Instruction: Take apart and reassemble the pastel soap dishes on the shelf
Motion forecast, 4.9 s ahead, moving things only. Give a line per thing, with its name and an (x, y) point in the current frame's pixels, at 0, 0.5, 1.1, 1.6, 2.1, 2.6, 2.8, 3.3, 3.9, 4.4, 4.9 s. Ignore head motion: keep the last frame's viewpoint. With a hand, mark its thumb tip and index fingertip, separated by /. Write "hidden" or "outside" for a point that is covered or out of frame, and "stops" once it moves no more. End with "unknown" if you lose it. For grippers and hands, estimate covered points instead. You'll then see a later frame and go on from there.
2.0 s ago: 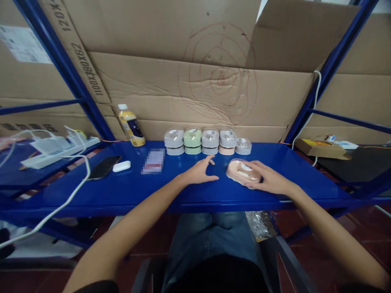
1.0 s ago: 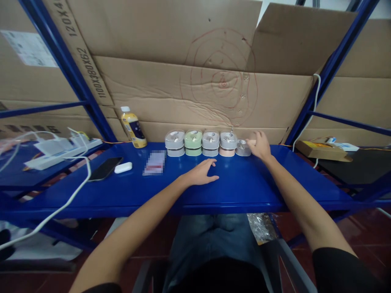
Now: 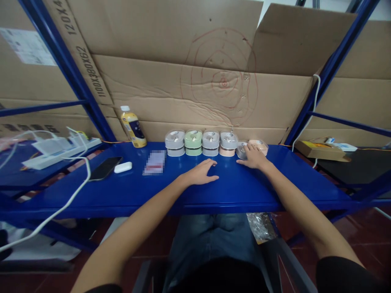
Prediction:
gray soap dish: (243, 151) (238, 166) (222, 169) (214, 151) (224, 168) (223, 170) (223, 171) (233, 177) (244, 151) hidden hidden
gray soap dish: (229, 140) (229, 140) (229, 140) (229, 140) (229, 140) (229, 140) (229, 140) (229, 140) (229, 140) (228, 140) (235, 134)
clear plastic lid: (243, 148) (237, 162) (236, 147) (233, 143) (225, 164) (223, 166) (223, 167) (233, 173) hidden hidden hidden
cream soap dish base: hidden hidden (225, 177) (225, 177) (225, 177) (227, 181) (229, 184) (233, 191) hidden hidden hidden
left hand: (218, 178)/(218, 166) (221, 183)/(218, 157) (219, 175)/(220, 170) (210, 157)/(211, 157) (222, 181)/(214, 151) (221, 183)/(216, 154) (220, 183)/(217, 156) (220, 180)/(220, 159) (219, 174)/(218, 168) (219, 174)/(218, 169) (219, 171)/(217, 162)
right hand: (236, 162)/(242, 148) (237, 174)/(238, 159) (241, 148)/(235, 147) (242, 147)/(237, 146) (228, 178)/(220, 159) (225, 180)/(217, 161) (225, 182)/(219, 161) (241, 192)/(235, 171) (245, 157)/(244, 147) (229, 143)/(237, 134) (234, 137)/(239, 129)

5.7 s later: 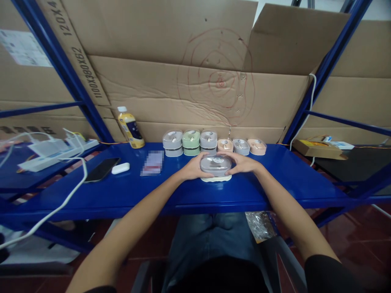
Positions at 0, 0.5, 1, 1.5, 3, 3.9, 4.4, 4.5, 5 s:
gray soap dish: (216, 165) (215, 161) (213, 158) (218, 166) (269, 171) (271, 156) (272, 147) stops
peach soap dish: (225, 146) (225, 146) (225, 146) (225, 146) (225, 146) (225, 146) (224, 153) (225, 159) (220, 169)
clear plastic lid: (217, 160) (228, 150) (238, 137) (219, 162) (270, 167) hidden hidden hidden hidden
left hand: (214, 177)/(211, 155) (214, 168)/(209, 149) (212, 165)/(209, 156) (216, 182)/(211, 151) (212, 178)/(212, 161) (213, 176)/(212, 165) (213, 176)/(212, 167) (214, 176)/(212, 165) (213, 180)/(215, 158)
right hand: (225, 176)/(216, 154) (225, 157)/(221, 146) (240, 138)/(236, 139) (222, 176)/(217, 157) (273, 182)/(272, 160) (257, 140)/(260, 133) (220, 163)/(224, 153) (222, 166)/(230, 155) (224, 161)/(222, 147)

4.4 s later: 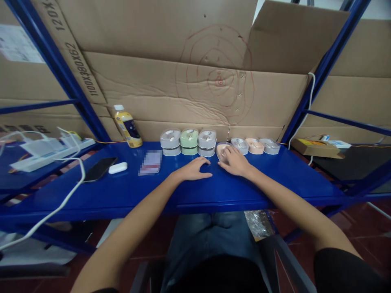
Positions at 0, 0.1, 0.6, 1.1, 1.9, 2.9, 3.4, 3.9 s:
peach soap dish: (224, 152) (225, 158) (216, 169) (215, 152) (219, 166) (219, 168) (219, 169) (274, 135)
clear plastic lid: (224, 149) (226, 155) (226, 151) (240, 146) (220, 162) (219, 164) (219, 166) (274, 133)
left hand: (212, 176)/(211, 166) (212, 176)/(211, 164) (212, 179)/(214, 158) (206, 156)/(207, 158) (216, 178)/(211, 153) (213, 182)/(213, 159) (211, 181)/(210, 160) (212, 168)/(209, 157)
right hand: (219, 163)/(223, 152) (220, 165)/(229, 154) (223, 160)/(221, 147) (236, 146)/(237, 141) (219, 176)/(212, 158) (221, 182)/(214, 157) (222, 185)/(215, 159) (267, 140)/(282, 133)

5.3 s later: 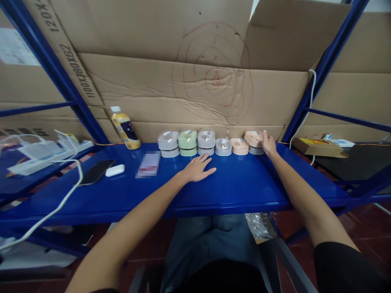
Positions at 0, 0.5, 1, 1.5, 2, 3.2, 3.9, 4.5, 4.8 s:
gray soap dish: (206, 139) (204, 138) (213, 127) (213, 164) (216, 168) (217, 165) (213, 166) (212, 164) (221, 146)
clear plastic lid: hidden hidden (214, 126) (214, 159) (225, 152) (218, 161) (213, 162) (213, 161) (221, 142)
left hand: (216, 169)/(212, 158) (216, 169)/(215, 159) (214, 167)/(211, 156) (210, 171)/(208, 151) (215, 180)/(211, 151) (214, 177)/(210, 154) (214, 179)/(209, 152) (210, 174)/(207, 152) (207, 159)/(198, 141)
right hand: (264, 130)/(265, 135) (196, 145)/(207, 133) (211, 136)/(218, 122) (225, 174)/(214, 155) (220, 164)/(218, 147) (220, 172)/(216, 154) (215, 179)/(210, 156) (220, 175)/(213, 155) (226, 154)/(227, 137)

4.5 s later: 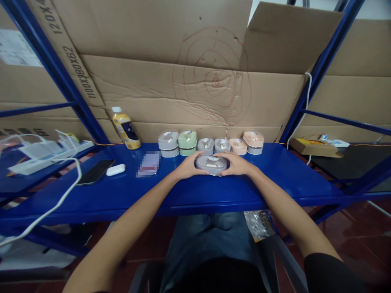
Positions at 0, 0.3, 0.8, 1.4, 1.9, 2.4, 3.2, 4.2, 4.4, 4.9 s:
gray soap dish: (211, 164) (220, 146) (235, 138) stops
gray soap dish: (205, 146) (205, 146) (205, 146) (205, 146) (208, 157) (212, 166) (206, 149) (215, 167) stops
clear plastic lid: (212, 160) (220, 143) hidden hidden hidden hidden hidden hidden hidden hidden
clear plastic lid: hidden hidden hidden hidden (208, 154) (213, 162) (235, 140) (216, 161) stops
left hand: (209, 173)/(206, 152) (207, 159)/(198, 142) (205, 160)/(202, 150) (205, 162)/(204, 153) (198, 150)/(199, 148) (208, 180)/(207, 150) (202, 156)/(203, 154) (211, 179)/(209, 153) (211, 179)/(210, 154) (211, 178)/(207, 151)
right hand: (219, 174)/(213, 155) (225, 154)/(226, 138) (231, 141)/(241, 134) (211, 151)/(212, 138) (200, 162)/(210, 152) (218, 176)/(209, 154) (238, 137)/(234, 137) (220, 173)/(210, 158) stops

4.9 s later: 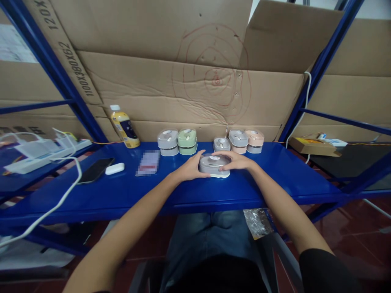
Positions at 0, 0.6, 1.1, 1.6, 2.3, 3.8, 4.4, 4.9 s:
gray soap dish: (214, 165) (215, 165) (215, 167) (214, 168) (214, 168) (222, 138) stops
green soap dish: (187, 138) (187, 138) (187, 138) (187, 138) (187, 138) (191, 135) (213, 165) (210, 167)
clear plastic lid: hidden hidden hidden hidden (187, 134) (192, 130) (214, 161) (228, 144)
left hand: (211, 177)/(207, 150) (212, 178)/(208, 151) (211, 181)/(210, 153) (211, 181)/(210, 157) (209, 181)/(210, 156) (200, 142)/(197, 130) (211, 179)/(218, 158) (210, 177)/(212, 159)
right hand: (219, 171)/(210, 156) (219, 172)/(210, 157) (219, 175)/(209, 159) (218, 176)/(208, 159) (220, 183)/(210, 158) (232, 133)/(233, 132) (215, 178)/(209, 153) (222, 150)/(222, 143)

